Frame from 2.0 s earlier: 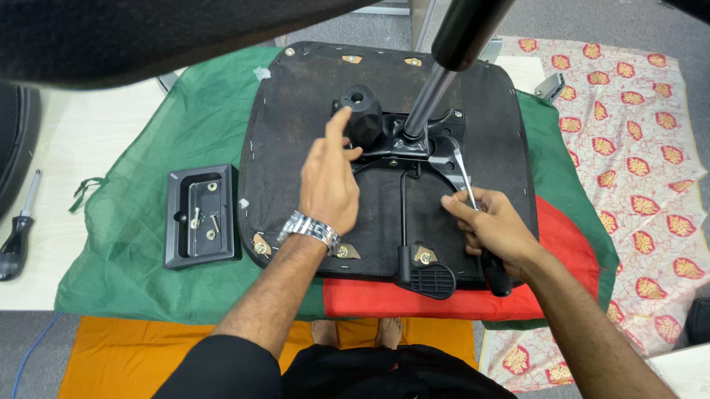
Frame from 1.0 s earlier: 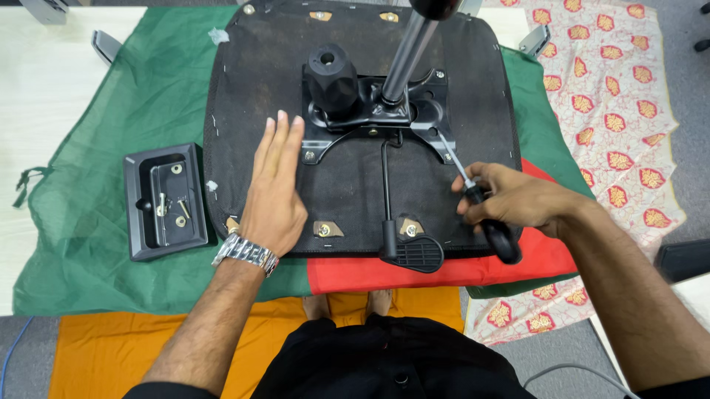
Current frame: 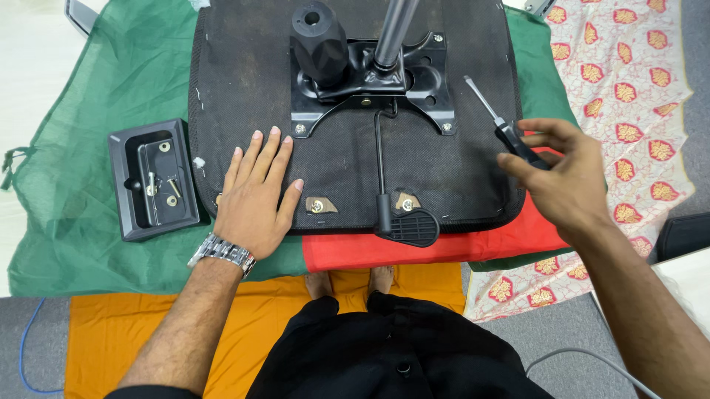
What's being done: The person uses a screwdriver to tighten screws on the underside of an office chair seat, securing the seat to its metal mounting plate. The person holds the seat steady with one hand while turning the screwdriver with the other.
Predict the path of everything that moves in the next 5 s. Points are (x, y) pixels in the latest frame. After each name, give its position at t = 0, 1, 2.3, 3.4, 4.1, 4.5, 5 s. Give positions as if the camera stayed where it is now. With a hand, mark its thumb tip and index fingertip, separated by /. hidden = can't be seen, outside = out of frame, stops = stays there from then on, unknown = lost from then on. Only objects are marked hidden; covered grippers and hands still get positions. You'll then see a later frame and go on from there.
black-handled flathead screwdriver with red accent: (507, 133) (511, 87) (492, 95) (493, 90) (486, 95) (491, 91) (498, 94)
left hand: (298, 185)/(286, 138) (344, 170)/(319, 123) (339, 172)/(316, 125) (338, 173)/(316, 125) (347, 178)/(307, 119) (351, 184)/(303, 111) (351, 209)/(290, 123)
right hand: (506, 163)/(519, 133) (513, 98)/(514, 81) (493, 87)/(531, 82) (474, 90)/(514, 86) (493, 99)/(499, 84) (486, 82)/(511, 83) (495, 100)/(509, 85)

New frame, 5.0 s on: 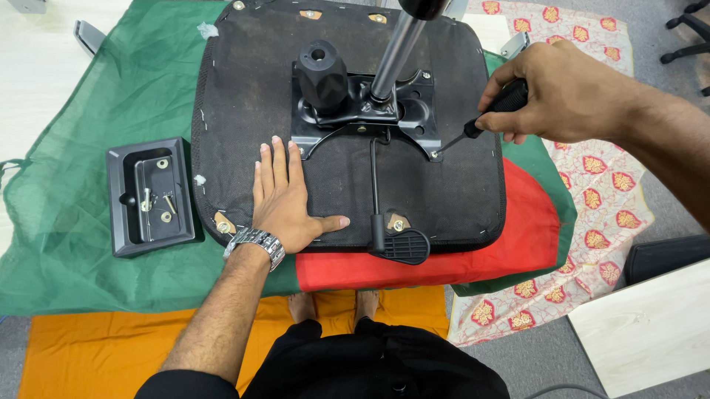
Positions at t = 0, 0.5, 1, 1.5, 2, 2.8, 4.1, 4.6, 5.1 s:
black-handled flathead screwdriver with red accent: (483, 120) (485, 119) (486, 120) (492, 126) (483, 127) (488, 122) (477, 127) (491, 138) (485, 134)
right hand: (481, 125)/(491, 112) (483, 133)/(504, 103) (488, 131)/(503, 104) (496, 137)/(513, 112) (489, 143)/(503, 112) (494, 136)/(509, 105) (478, 127)/(501, 108) (497, 139)/(512, 129) unknown

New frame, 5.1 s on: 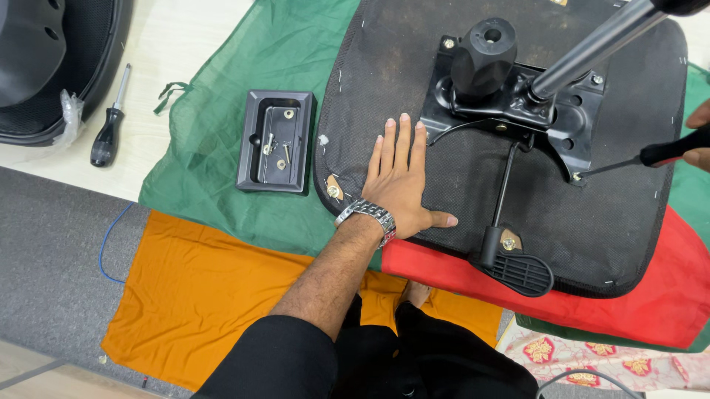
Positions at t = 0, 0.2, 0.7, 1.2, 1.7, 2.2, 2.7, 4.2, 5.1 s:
black-handled flathead screwdriver with red accent: (653, 158) (649, 155) (662, 155) (660, 147) (667, 144) (666, 145) (678, 148) (679, 155) (670, 154)

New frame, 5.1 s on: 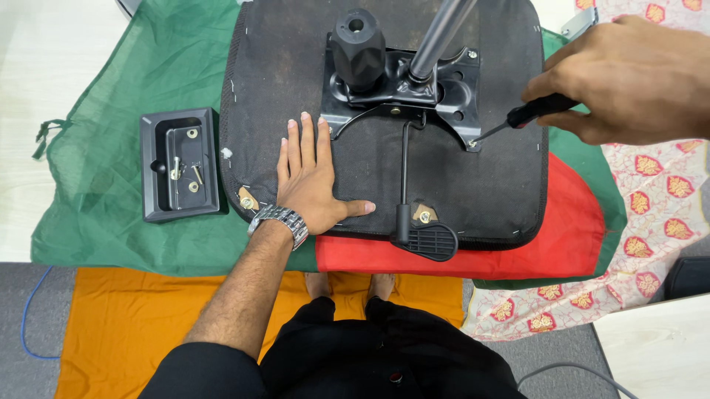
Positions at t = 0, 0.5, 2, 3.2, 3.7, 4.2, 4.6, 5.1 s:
black-handled flathead screwdriver with red accent: (526, 114) (517, 114) (530, 93) (519, 98) (522, 96) stops
right hand: (546, 128)/(531, 102) (516, 109)/(530, 99) (536, 92)/(541, 72) (529, 89)/(540, 80) (522, 95)/(544, 65) (534, 106)/(512, 89) (543, 90)/(555, 79) (529, 105)/(549, 71)

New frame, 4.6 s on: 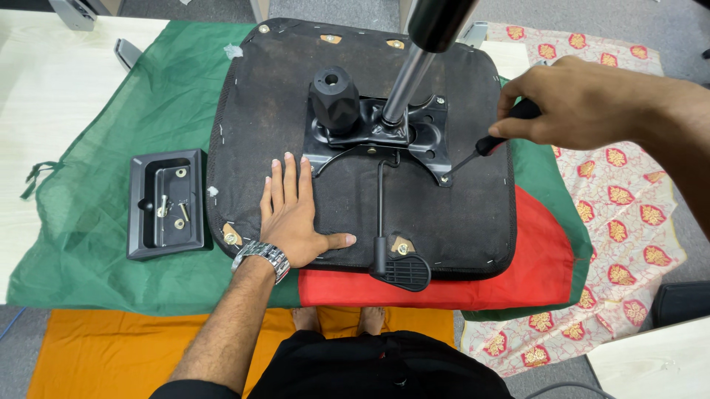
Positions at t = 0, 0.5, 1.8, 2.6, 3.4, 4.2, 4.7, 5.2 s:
black-handled flathead screwdriver with red accent: (493, 139) (488, 138) (487, 123) (487, 121) (487, 131) (489, 144) hidden hidden
right hand: (501, 131)/(512, 121) (491, 144)/(507, 114) (503, 78)/(500, 83) (516, 61)/(507, 78) (511, 58)/(499, 99) (527, 100)/(512, 116) unknown

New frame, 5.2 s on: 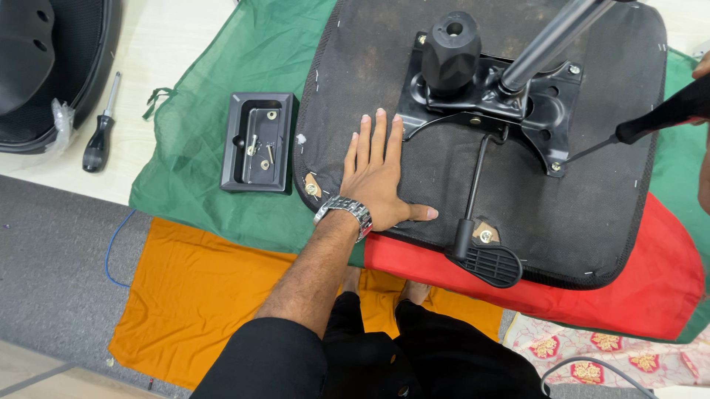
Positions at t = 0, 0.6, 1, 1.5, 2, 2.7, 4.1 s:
black-handled flathead screwdriver with red accent: hidden (661, 119) (656, 113) (666, 104) (698, 122) (665, 102) (641, 96)

